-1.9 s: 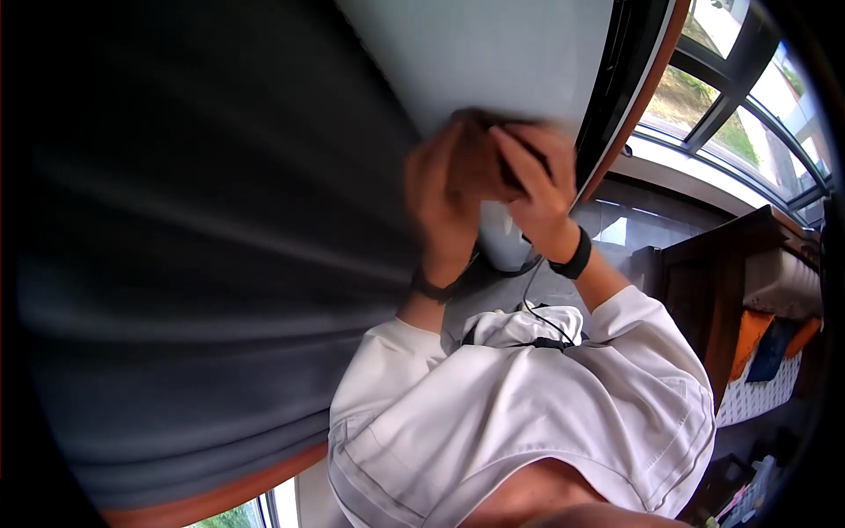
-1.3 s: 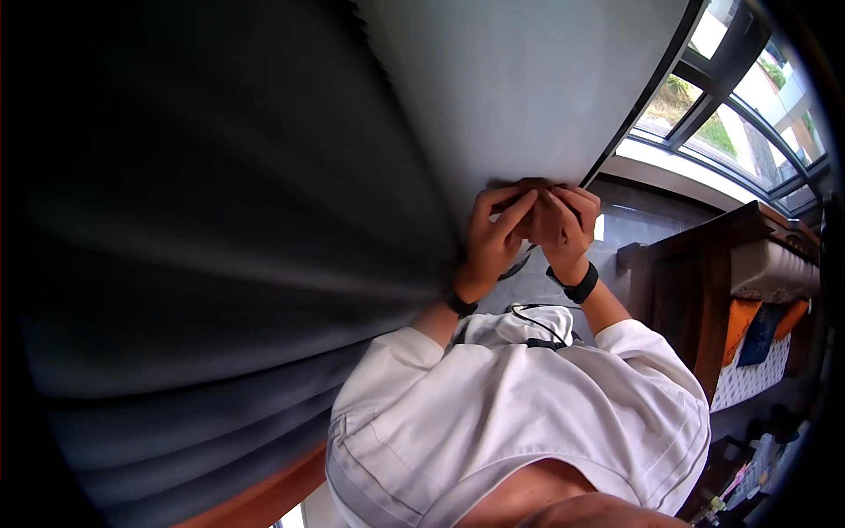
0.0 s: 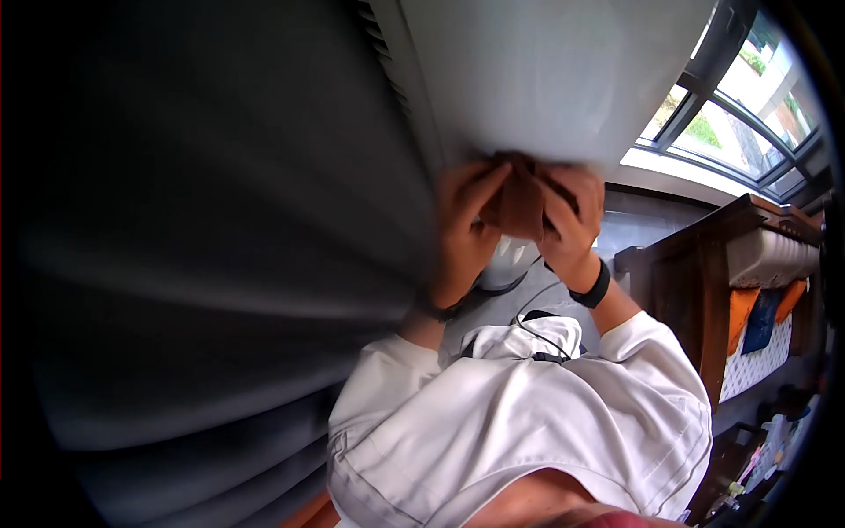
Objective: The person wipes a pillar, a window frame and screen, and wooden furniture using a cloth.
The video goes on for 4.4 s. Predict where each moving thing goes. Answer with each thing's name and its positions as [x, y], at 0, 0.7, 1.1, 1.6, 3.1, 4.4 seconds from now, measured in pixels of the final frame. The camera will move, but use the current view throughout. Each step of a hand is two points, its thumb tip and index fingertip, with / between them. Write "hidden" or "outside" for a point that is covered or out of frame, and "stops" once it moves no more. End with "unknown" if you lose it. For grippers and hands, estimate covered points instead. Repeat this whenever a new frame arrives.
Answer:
brown cloth: [519, 195] [512, 227] [591, 198] [534, 225] [665, 176] [630, 160]
left hand: [499, 201]/[505, 166] [498, 231]/[501, 209] [572, 209]/[600, 184] [522, 232]/[525, 209] [641, 189]/[657, 169] [628, 169]/[640, 145]
right hand: [533, 208]/[526, 178] [524, 232]/[521, 212] [584, 193]/[603, 183] [541, 224]/[539, 210] [665, 164]/[679, 154] [614, 164]/[618, 148]

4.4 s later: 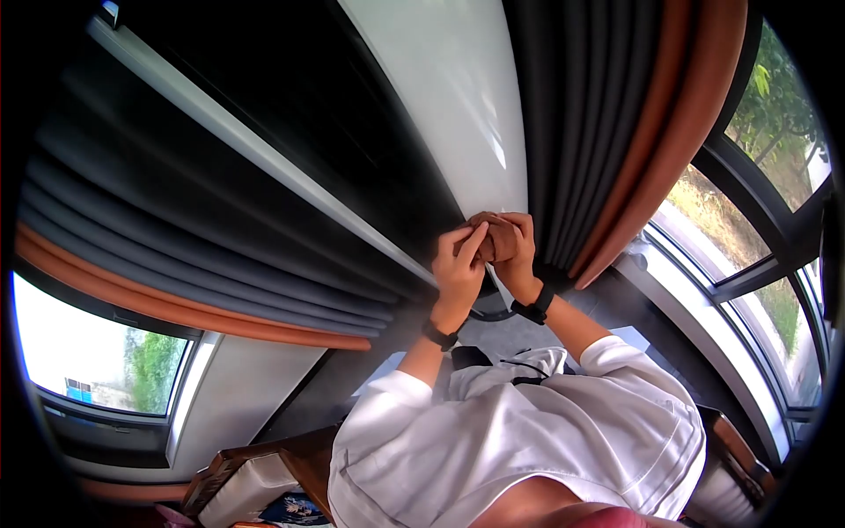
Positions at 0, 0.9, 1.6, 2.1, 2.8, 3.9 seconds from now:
brown cloth: [494, 238] [500, 245] [523, 221] [551, 242] [717, 239] [772, 144]
left hand: [478, 244]/[488, 222] [483, 255]/[495, 232] [507, 233]/[524, 207] [533, 252]/[543, 225] [715, 244]/[721, 220] [763, 148]/[771, 136]
right hand: [487, 235]/[494, 219] [502, 240]/[499, 230] [504, 225]/[519, 210] [550, 255]/[553, 228] [711, 252]/[731, 234] [771, 155]/[776, 140]

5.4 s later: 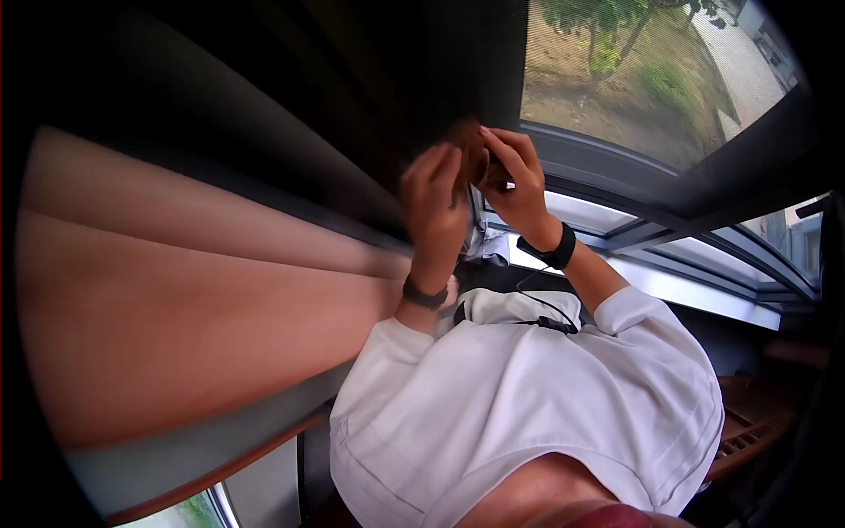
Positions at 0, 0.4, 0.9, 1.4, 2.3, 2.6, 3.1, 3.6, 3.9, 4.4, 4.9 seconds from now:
brown cloth: [470, 150] [428, 171] [404, 157] [409, 175] [442, 217] [491, 200] [566, 196] [552, 191] [600, 206] [696, 241] [741, 235]
left hand: [456, 172]/[457, 149] [416, 191]/[409, 172] [396, 173]/[369, 161] [404, 182]/[379, 176] [434, 232]/[424, 220] [480, 217]/[475, 195] [553, 198]/[559, 184] [539, 202]/[542, 184] [587, 209]/[591, 197] [688, 242]/[690, 235] [728, 237]/[733, 224]
right hand: [478, 174]/[480, 134] [439, 179]/[428, 149] [418, 165]/[401, 125] [423, 173]/[404, 146] [451, 223]/[444, 198] [493, 205]/[498, 182] [567, 196]/[579, 186] [555, 200]/[563, 183] [599, 214]/[610, 200] [697, 245]/[703, 237] [737, 238]/[751, 229]

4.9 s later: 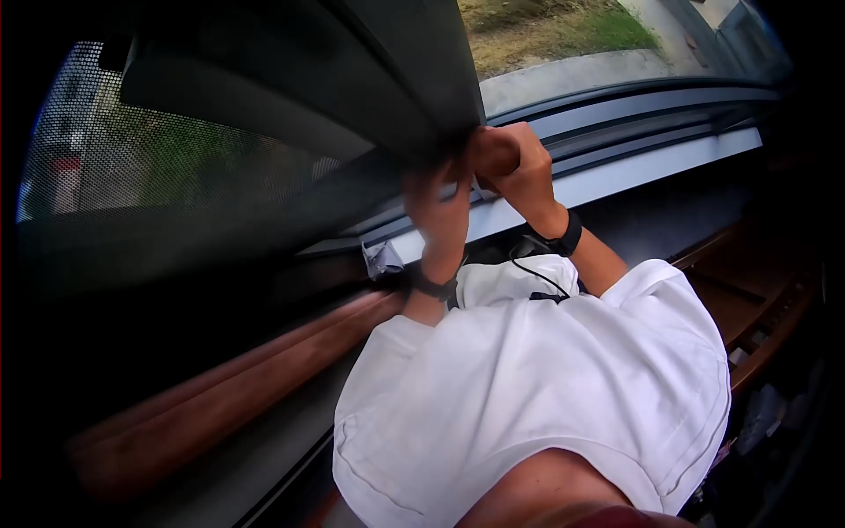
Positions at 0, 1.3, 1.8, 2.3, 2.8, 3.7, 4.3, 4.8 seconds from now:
brown cloth: [485, 154] [602, 63] [594, 52] [666, 46] [605, 101] [538, 123] [606, 107] [576, 115]
left hand: [466, 172]/[449, 157] [591, 78]/[598, 51] [576, 63]/[575, 37] [657, 53]/[662, 32] [597, 112]/[595, 99] [531, 143]/[522, 123] [599, 121]/[595, 103] [565, 130]/[560, 113]
right hand: [484, 161]/[489, 134] [603, 68]/[613, 42] [593, 60]/[604, 29] [658, 54]/[675, 31] [616, 111]/[612, 89] [552, 131]/[540, 108] [616, 119]/[611, 96] [592, 127]/[582, 100]

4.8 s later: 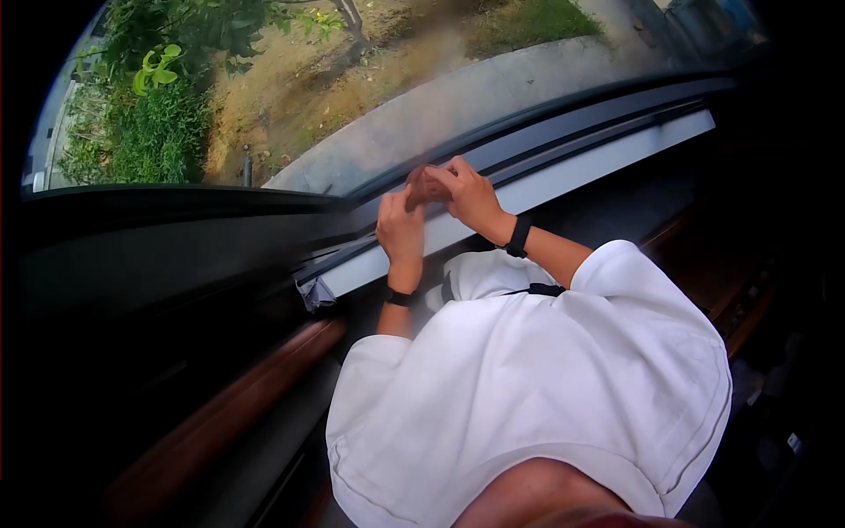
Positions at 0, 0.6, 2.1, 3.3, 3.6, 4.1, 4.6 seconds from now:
brown cloth: [428, 186] [585, 116] [636, 64] [693, 35] [704, 25] [607, 97] [617, 107]
left hand: [418, 204]/[410, 188] [577, 133]/[573, 114] [618, 78]/[630, 55] [673, 38]/[690, 21] [685, 25]/[704, 11] [596, 108]/[597, 90] [610, 117]/[607, 100]
right hand: [448, 194]/[430, 171] [598, 131]/[593, 104] [633, 75]/[654, 49] [685, 43]/[707, 24] [696, 31]/[721, 18] [610, 105]/[616, 85] [622, 115]/[620, 94]

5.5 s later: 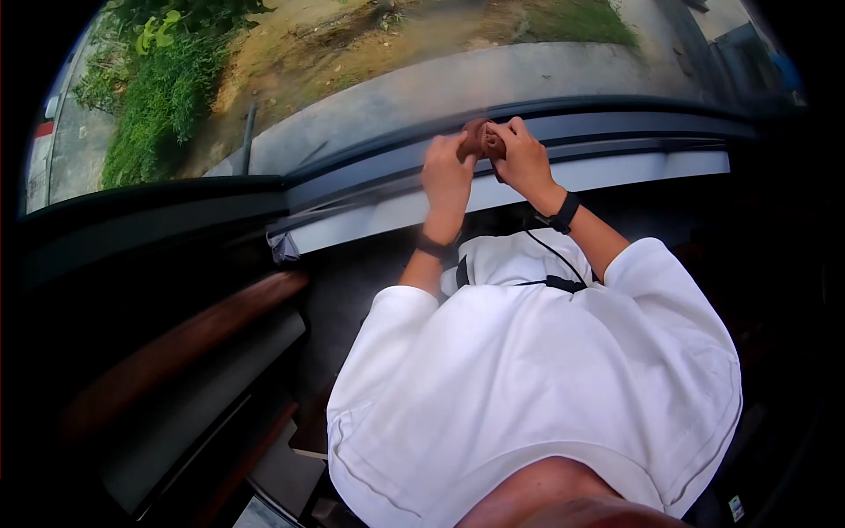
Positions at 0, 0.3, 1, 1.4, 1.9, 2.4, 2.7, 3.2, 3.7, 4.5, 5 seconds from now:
brown cloth: [481, 140] [541, 137] [481, 145] [600, 123] [700, 126] [759, 105] [732, 108] [757, 95] [763, 110] hidden [718, 101]
left hand: [470, 155]/[464, 137] [530, 150]/[527, 128] [471, 163]/[464, 143] [589, 134]/[589, 116] [695, 135]/[696, 118] [749, 109]/[767, 101] [723, 111]/[738, 102] [742, 91]/[758, 83] [760, 110]/[777, 106] unknown
right hand: [498, 152]/[490, 128] [550, 150]/[549, 128] [497, 156]/[489, 135] [610, 137]/[609, 113] [700, 138]/[703, 119] [749, 107]/[767, 98] [725, 110]/[740, 101] [753, 102]/[771, 92] [747, 106]/[762, 101] unknown

